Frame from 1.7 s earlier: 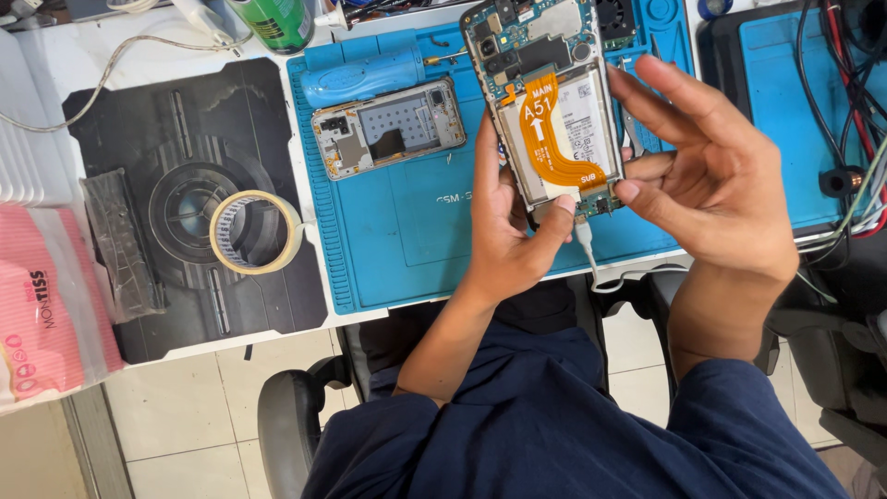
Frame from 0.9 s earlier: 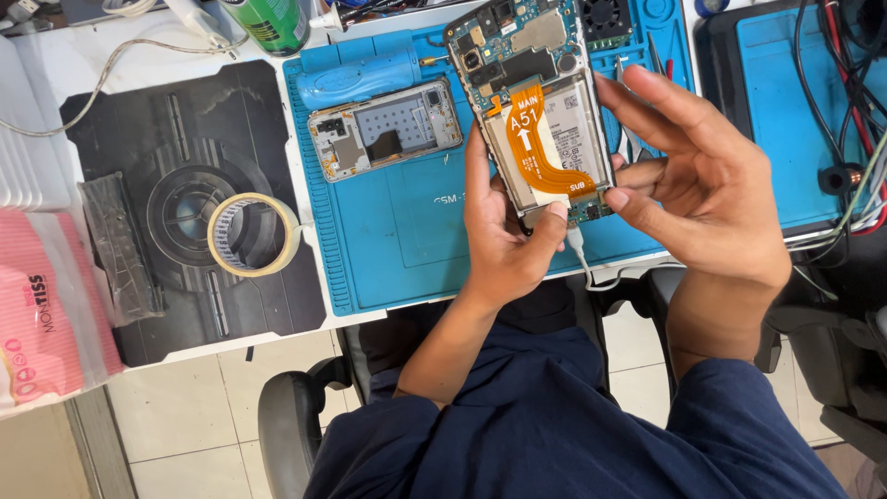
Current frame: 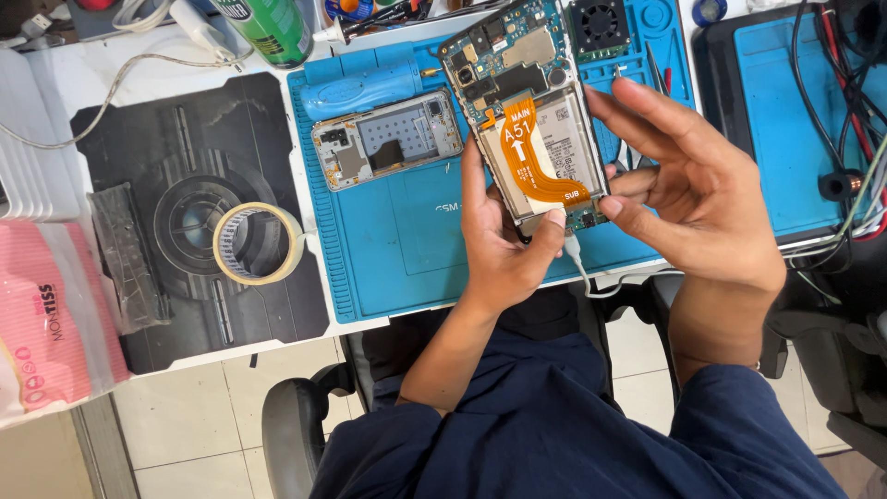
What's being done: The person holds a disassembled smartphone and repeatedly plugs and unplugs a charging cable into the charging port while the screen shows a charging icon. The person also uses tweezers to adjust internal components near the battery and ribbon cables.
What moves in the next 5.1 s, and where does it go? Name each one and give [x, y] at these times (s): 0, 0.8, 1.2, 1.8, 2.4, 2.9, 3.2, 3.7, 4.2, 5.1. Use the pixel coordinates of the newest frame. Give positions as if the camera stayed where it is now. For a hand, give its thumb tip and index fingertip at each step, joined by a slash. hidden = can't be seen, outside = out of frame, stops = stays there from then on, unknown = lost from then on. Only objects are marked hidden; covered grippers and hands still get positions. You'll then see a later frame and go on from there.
opened smartphone with orange ribbon cable: [524, 119] [520, 117] [518, 116] [508, 115] [429, 106] [422, 109] stops
white charging cable: [579, 265] [579, 265] [579, 265] [579, 265] [579, 265] [532, 202] [535, 202] [540, 202] [542, 203] [695, 273]
left hand: [556, 209]/[481, 121] [552, 207]/[474, 119] [552, 203]/[474, 114] [548, 210]/[465, 113] [502, 177]/[395, 121] [501, 175]/[390, 129] [501, 177]/[388, 134] [507, 179]/[395, 135] [509, 180]/[396, 138] [502, 180]/[388, 134]
right hand: [608, 203]/[625, 86] [605, 198]/[616, 80] [603, 196]/[616, 79] [598, 188]/[610, 80] [537, 219]/[560, 189] [513, 195]/[526, 178] [507, 195]/[527, 177] [506, 196]/[531, 175] [506, 194]/[531, 177] [532, 189]/[548, 188]

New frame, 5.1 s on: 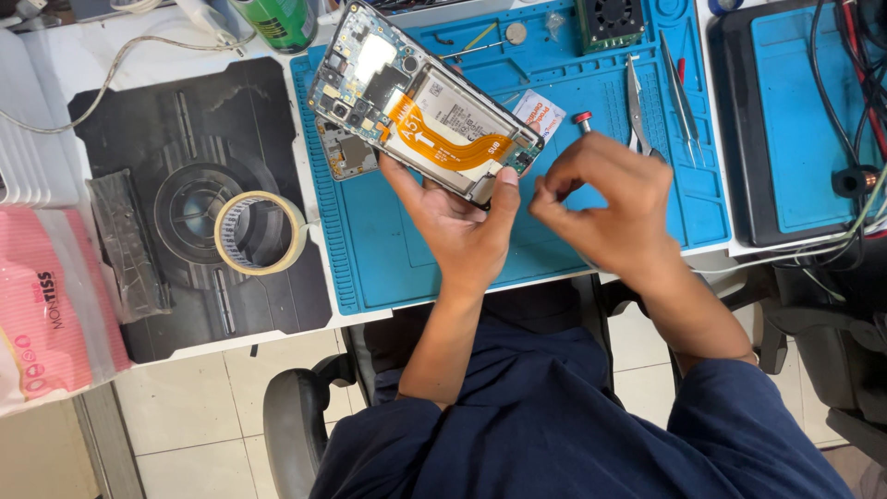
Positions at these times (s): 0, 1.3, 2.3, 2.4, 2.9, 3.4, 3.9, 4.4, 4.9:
opened smartphone with orange ribbon cable: [425, 105] [450, 114] [462, 171] [461, 173] [478, 180] [482, 179] [469, 154] [484, 145] [488, 146]
white charging cable: [707, 272] [584, 310] stops
left hand: [508, 174]/[390, 126] [514, 202]/[417, 118] [431, 169]/[456, 152] [434, 175]/[460, 161] [448, 171]/[472, 166] [465, 160]/[479, 164] [455, 157]/[448, 121] [494, 233]/[425, 108] [494, 241]/[428, 113]
right hand: [538, 183]/[555, 183] outside/[547, 494] [504, 188]/[514, 122] [489, 185]/[499, 128] [469, 169]/[481, 140] [481, 175]/[473, 127] [496, 233]/[505, 132] [516, 227]/[523, 118] [507, 229]/[526, 109]

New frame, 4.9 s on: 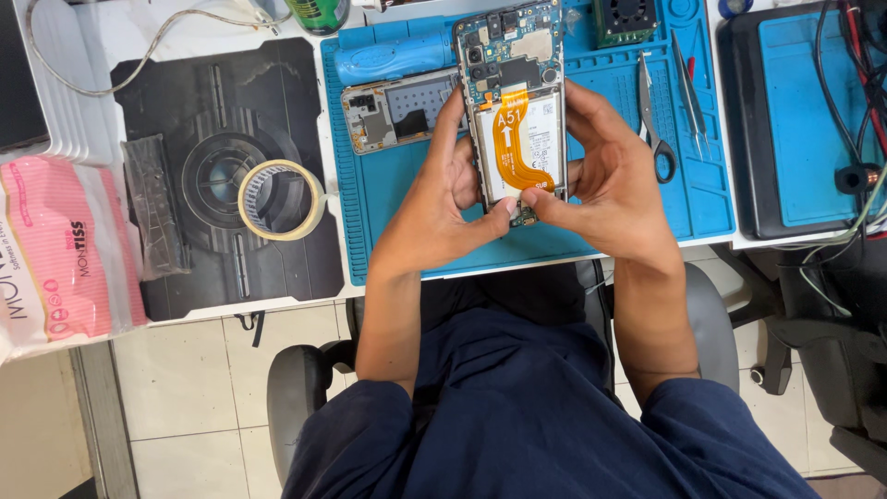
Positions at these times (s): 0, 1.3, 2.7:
opened smartphone with orange ribbon cable: [514, 114] [495, 132] [473, 158]
left hand: [513, 208]/[460, 80] [497, 127]/[498, 120] [433, 212]/[402, 104]
right hand: [527, 195]/[552, 79] [514, 208]/[522, 108] [493, 217]/[506, 101]

